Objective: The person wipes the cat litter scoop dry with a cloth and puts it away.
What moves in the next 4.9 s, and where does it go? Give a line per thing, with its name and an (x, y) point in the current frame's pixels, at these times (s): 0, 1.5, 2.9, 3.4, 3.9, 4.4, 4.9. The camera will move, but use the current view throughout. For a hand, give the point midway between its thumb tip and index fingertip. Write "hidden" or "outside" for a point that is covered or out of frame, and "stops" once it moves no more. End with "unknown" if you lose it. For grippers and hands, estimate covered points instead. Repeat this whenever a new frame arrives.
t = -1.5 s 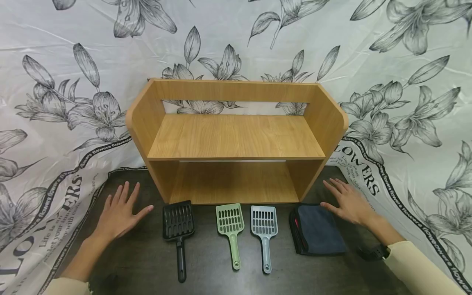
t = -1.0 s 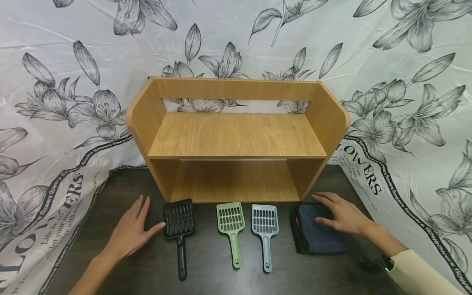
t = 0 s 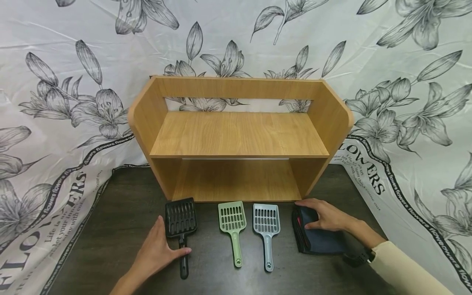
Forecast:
black litter scoop: (181, 225) (185, 224) (204, 208) (220, 204) (233, 200) (239, 197) (241, 199)
folded dark blue cloth: (319, 229) (322, 233) (322, 216) (299, 206) (284, 200) (264, 198) (268, 203)
left hand: (171, 235) (167, 241) (184, 219) (199, 212) (215, 205) (228, 203) (231, 206)
right hand: (298, 216) (313, 217) (325, 198) (308, 188) (285, 181) (248, 187) (248, 198)

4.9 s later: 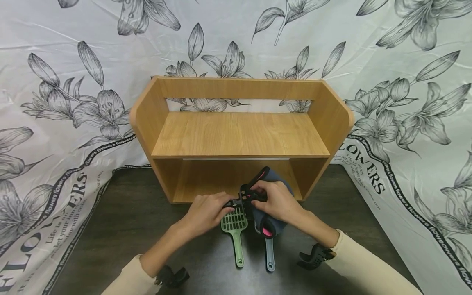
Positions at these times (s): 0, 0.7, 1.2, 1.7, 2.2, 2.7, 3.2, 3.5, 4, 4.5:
black litter scoop: (243, 199) (246, 204) (239, 204) (246, 204) (249, 208) (258, 216) (243, 212) (244, 210) (254, 215) (241, 209)
folded dark blue cloth: (269, 202) (278, 201) (264, 203) (279, 203) (286, 188) (254, 193) (272, 191) (276, 186) (253, 192) (277, 192)
left hand: (233, 205) (228, 209) (233, 208) (229, 211) (223, 211) (233, 217) (218, 212) (220, 214) (230, 215) (216, 212)
right hand: (250, 197) (268, 185) (247, 197) (274, 187) (284, 179) (262, 185) (280, 184) (279, 175) (260, 182) (282, 182)

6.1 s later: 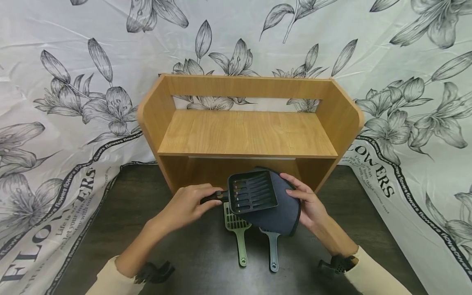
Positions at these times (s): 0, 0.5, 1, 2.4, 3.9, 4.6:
black litter scoop: (244, 193) (248, 190) (248, 193) (231, 182) (240, 185) (233, 185)
folded dark blue cloth: (272, 206) (269, 208) (251, 212) (252, 217) (250, 219) (278, 205)
right hand: (282, 184) (278, 184) (268, 189) (252, 212) (243, 217) (279, 198)

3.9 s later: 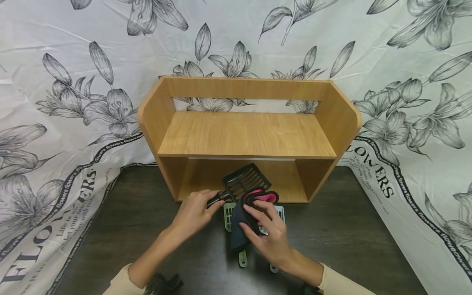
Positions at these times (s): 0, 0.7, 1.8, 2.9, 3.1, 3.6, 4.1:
black litter scoop: (240, 186) (233, 186) (212, 131) (191, 123) stops
folded dark blue cloth: (249, 220) (277, 206) (272, 223) stops
left hand: (221, 201) (211, 200) (194, 147) (181, 135) (180, 134) (182, 124) (185, 123)
right hand: (243, 217) (278, 198) (274, 212) (272, 213) (272, 213) (272, 214) (276, 210)

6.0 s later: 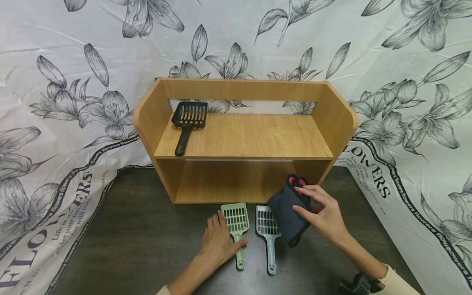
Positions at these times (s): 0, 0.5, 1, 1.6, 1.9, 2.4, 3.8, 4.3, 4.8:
green litter scoop: (237, 225) (235, 226) (234, 223) (230, 218) (238, 216) (234, 217) (235, 209) (244, 208) (255, 212)
folded dark blue cloth: (289, 210) (288, 212) (288, 212) (281, 210) (270, 208) (259, 214) (261, 208) (273, 206) (280, 192)
left hand: (231, 226) (225, 230) (222, 236) (214, 229) (224, 225) (232, 223) (234, 213) (230, 214) (238, 213)
right hand: (294, 200) (293, 201) (292, 202) (282, 201) (264, 201) (241, 210) (243, 204) (269, 197) (276, 186)

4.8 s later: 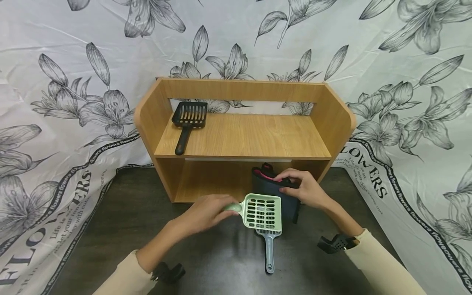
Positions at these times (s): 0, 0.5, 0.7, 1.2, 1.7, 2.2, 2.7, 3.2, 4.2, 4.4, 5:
green litter scoop: (254, 211) (259, 213) (255, 212) (251, 211) (257, 213) (241, 203) (248, 194) (250, 196) (248, 193) (246, 193) (231, 198)
folded dark blue cloth: (279, 192) (263, 194) (271, 195) (279, 195) (261, 193) (280, 203) (262, 214) (254, 216) (254, 212) (258, 210) (271, 205)
left hand: (237, 212) (241, 211) (237, 210) (233, 211) (239, 212) (224, 205) (229, 199) (232, 201) (228, 199) (228, 199) (214, 202)
right hand: (275, 186) (268, 191) (276, 193) (280, 188) (265, 189) (278, 191) (270, 192) (267, 194) (265, 190) unknown

